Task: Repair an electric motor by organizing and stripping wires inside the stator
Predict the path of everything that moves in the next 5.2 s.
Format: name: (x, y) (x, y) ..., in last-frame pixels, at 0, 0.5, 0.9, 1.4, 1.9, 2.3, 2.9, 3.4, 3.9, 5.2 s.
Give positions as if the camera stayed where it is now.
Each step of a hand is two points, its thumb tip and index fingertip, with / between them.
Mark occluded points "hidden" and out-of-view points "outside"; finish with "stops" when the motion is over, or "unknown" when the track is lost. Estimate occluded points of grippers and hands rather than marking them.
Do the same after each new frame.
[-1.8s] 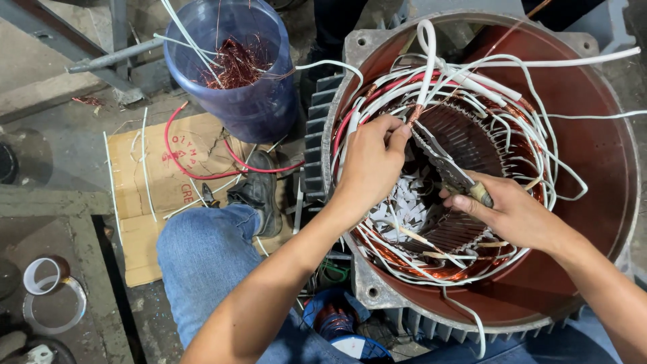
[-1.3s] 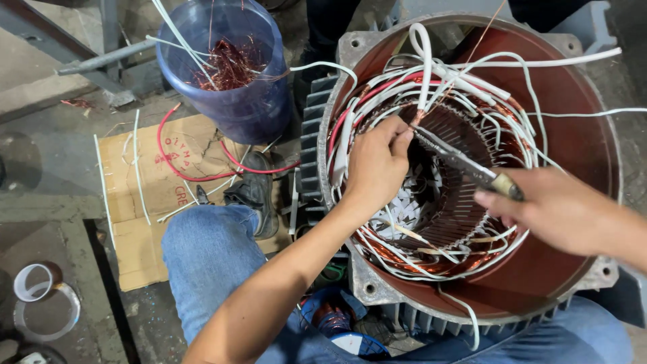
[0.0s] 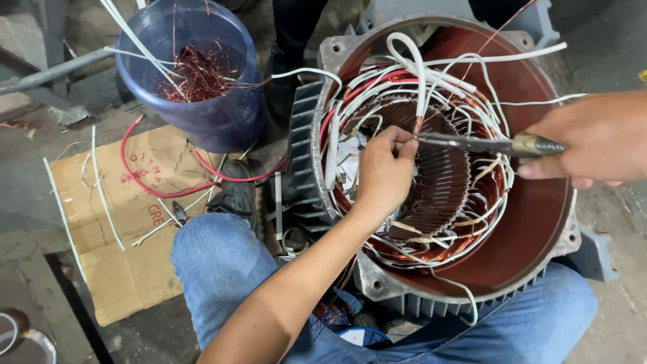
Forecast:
wire stripper pliers with beige handles: (495, 146) (497, 140) (508, 150) (450, 155) (400, 152) (397, 144) (397, 143) (402, 141) (408, 137) (430, 155)
white-sleeved copper wire bundle: (419, 121) (424, 121) (420, 116) (405, 108) (410, 103) (407, 106) (403, 105) (403, 104) (411, 107) (412, 111)
left hand: (413, 142)/(417, 151) (419, 142)/(422, 148) (415, 136)/(422, 137) (396, 123)/(406, 132) (398, 121)/(413, 127) (398, 123)/(409, 130) (393, 121)/(406, 127) (395, 119)/(406, 128) (403, 123)/(413, 133) (405, 127)/(417, 137)
right hand: (515, 166)/(548, 173) (524, 165)/(555, 172) (535, 180)/(539, 185) (439, 171)/(431, 169) (384, 157)/(392, 161) (374, 148)/(377, 148) (371, 147)/(379, 148) (377, 144)/(380, 143) (381, 150)/(379, 143) (422, 169)/(407, 150)

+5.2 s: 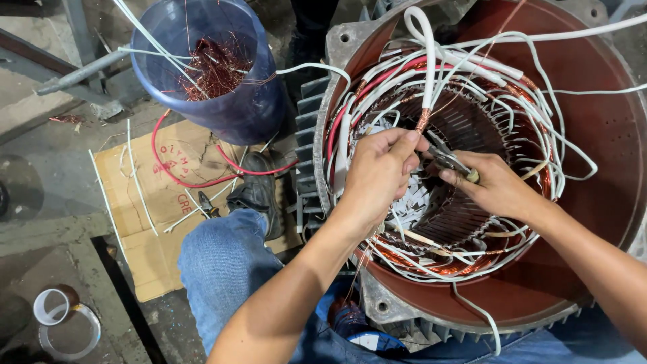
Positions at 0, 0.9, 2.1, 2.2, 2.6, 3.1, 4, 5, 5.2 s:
wire stripper pliers with beige handles: (452, 162) (457, 163) (504, 174) (503, 174) (505, 170) outside outside outside outside
white-sleeved copper wire bundle: (425, 116) (429, 119) (435, 123) (437, 124) (439, 121) (436, 113) (426, 108) (437, 109) (440, 119)
left hand: (416, 135)/(429, 147) (422, 138)/(430, 155) (429, 145)/(442, 154) (429, 145)/(443, 156) (432, 142)/(442, 150) (429, 124)/(439, 136) (425, 115)/(439, 120) (429, 118)/(441, 128) (436, 119)/(451, 133)
right hand: (441, 178)/(425, 154) (448, 181)/(447, 180) (499, 195)/(496, 187) (498, 194)/(493, 183) (501, 188)/(511, 179) outside outside (441, 61)/(423, 86) (463, 57)/(421, 99)

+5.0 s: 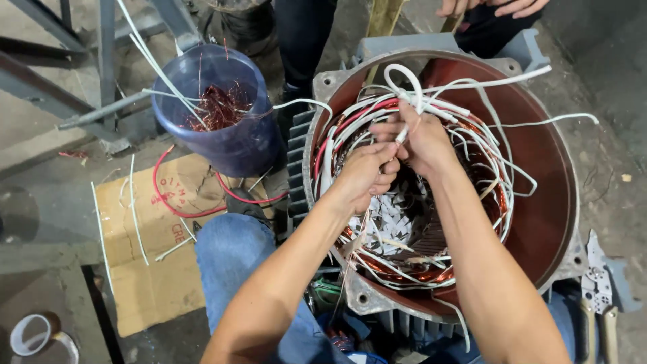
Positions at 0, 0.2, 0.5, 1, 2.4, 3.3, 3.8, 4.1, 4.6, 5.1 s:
white-sleeved copper wire bundle: (401, 138) (404, 144) (401, 145) (405, 156) (393, 183) (398, 145) (399, 150) (403, 149) (385, 144) (398, 159)
left hand: (395, 144)/(405, 152) (401, 145)/(413, 155) (399, 154)/(413, 161) (406, 162)/(418, 179) (387, 181)/(400, 186) (392, 144)/(409, 161) (393, 154)/(409, 166) (398, 152)/(413, 165) (379, 150)/(396, 162) (396, 163)/(404, 165)
right hand: (401, 101)/(389, 121) (415, 97)/(389, 130) (409, 122)/(396, 100) (339, 145)/(336, 157) (358, 155)/(393, 154) (446, 120)/(435, 127) (399, 138)/(396, 139) (394, 127)/(395, 135) (397, 157)/(394, 157) (345, 117)/(380, 125)

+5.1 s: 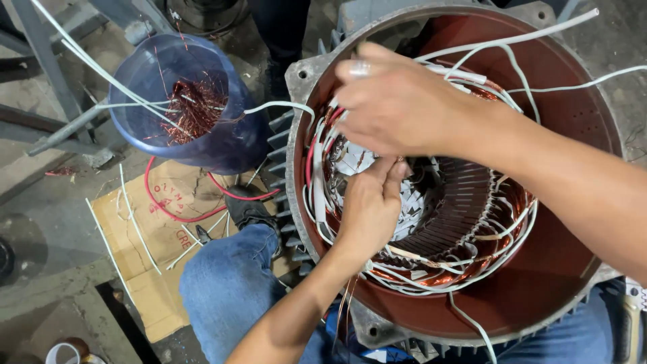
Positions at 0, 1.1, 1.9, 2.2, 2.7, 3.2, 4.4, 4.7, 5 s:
white-sleeved copper wire bundle: (400, 159) (404, 142) (393, 144) (396, 152) (401, 156) (393, 147) stops
left hand: (398, 166)/(408, 164) (397, 158)/(416, 168) (387, 155)/(405, 170) (395, 161)/(411, 166) (402, 165)/(402, 177) (384, 147)/(410, 165) (391, 159)/(403, 170) (390, 163)/(404, 175) (385, 151)/(411, 163)
right hand: (326, 128)/(373, 129) (387, 126)/(385, 115) (412, 154)/(410, 158) (423, 190)/(443, 179) (322, 151)/(351, 151) (412, 162)/(396, 123) (332, 124)/(355, 125) (300, 133)/(334, 122) (421, 125)/(412, 101)

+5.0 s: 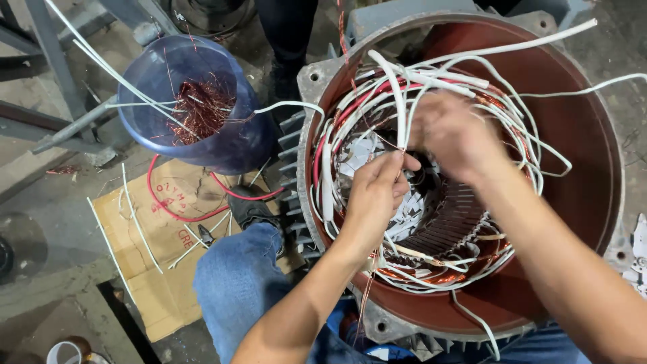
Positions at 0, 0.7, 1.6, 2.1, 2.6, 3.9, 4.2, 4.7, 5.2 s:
wire stripper pliers with beige handles: (638, 268) (638, 268) (638, 268) (638, 268) (638, 268) (638, 268) (638, 268) outside (435, 209)
left hand: (395, 154)/(419, 166) (409, 164)/(424, 178) (408, 167)/(415, 184) (395, 162)/(423, 169) (405, 162)/(422, 175) (406, 165)/(429, 170) (395, 141)/(397, 141) (378, 128)/(388, 135) (383, 126)/(396, 137)
right hand: (428, 130)/(420, 106) (424, 172)/(422, 169) (342, 126)/(365, 129) (522, 72)/(518, 50) (393, 167)/(383, 168) (533, 137)/(526, 96) (590, 316)/outside (601, 333)/(618, 333) (437, 254)/(412, 189)

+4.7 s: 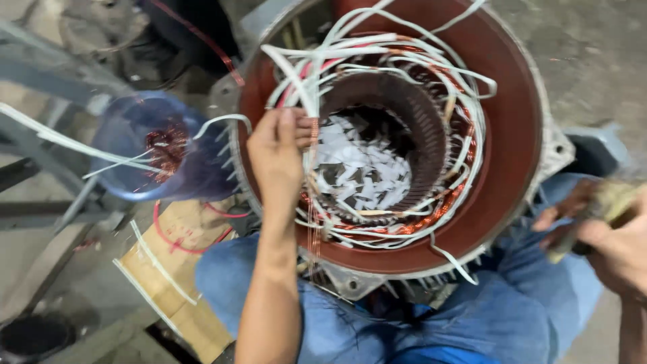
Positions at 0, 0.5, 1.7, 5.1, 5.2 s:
wire stripper pliers with beige handles: (602, 210) (334, 162) (335, 149) hidden hidden
white-sleeved copper wire bundle: (314, 121) (312, 117) (300, 115) (298, 99) (286, 117)
left hand: (286, 111)/(304, 113) (285, 108)/(301, 112) (283, 118)/(294, 118) (301, 128)/(299, 102) (295, 131)/(303, 135)
right hand: (559, 224)/(576, 218) (371, 202)/(339, 153) (361, 159)/(338, 164) (356, 171)/(349, 150) (357, 173)/(344, 153)

